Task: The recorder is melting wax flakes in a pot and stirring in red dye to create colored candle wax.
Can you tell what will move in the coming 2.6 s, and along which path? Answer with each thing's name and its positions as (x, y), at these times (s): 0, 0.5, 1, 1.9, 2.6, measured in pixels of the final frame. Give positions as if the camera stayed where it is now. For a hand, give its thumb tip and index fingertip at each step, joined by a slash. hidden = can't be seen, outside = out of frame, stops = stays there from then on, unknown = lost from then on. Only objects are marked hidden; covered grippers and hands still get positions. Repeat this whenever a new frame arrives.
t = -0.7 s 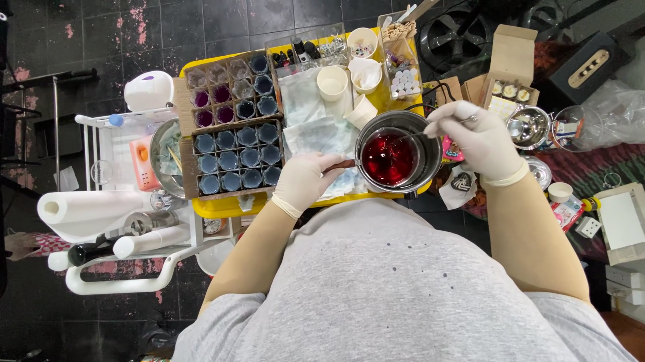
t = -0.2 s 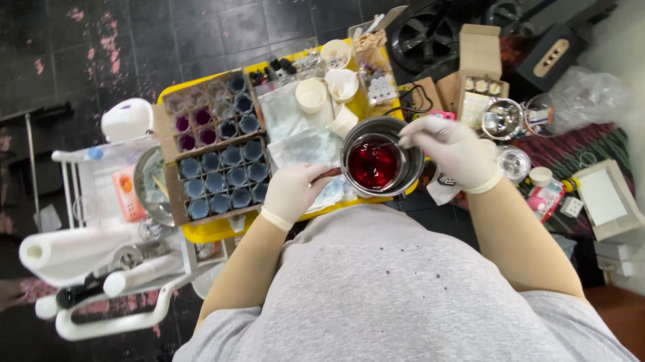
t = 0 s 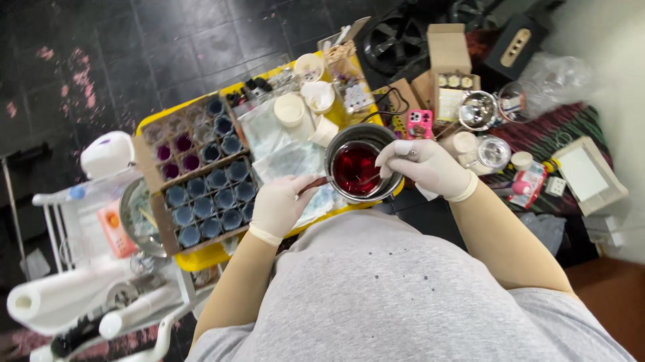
metal stirring spoon: (383, 171) (378, 177) (392, 172) (367, 144) (378, 137)
right hand: (391, 162)/(382, 164) (389, 175)/(379, 177) (403, 171)/(394, 168) (380, 133)/(369, 132) (384, 130)/(374, 134)

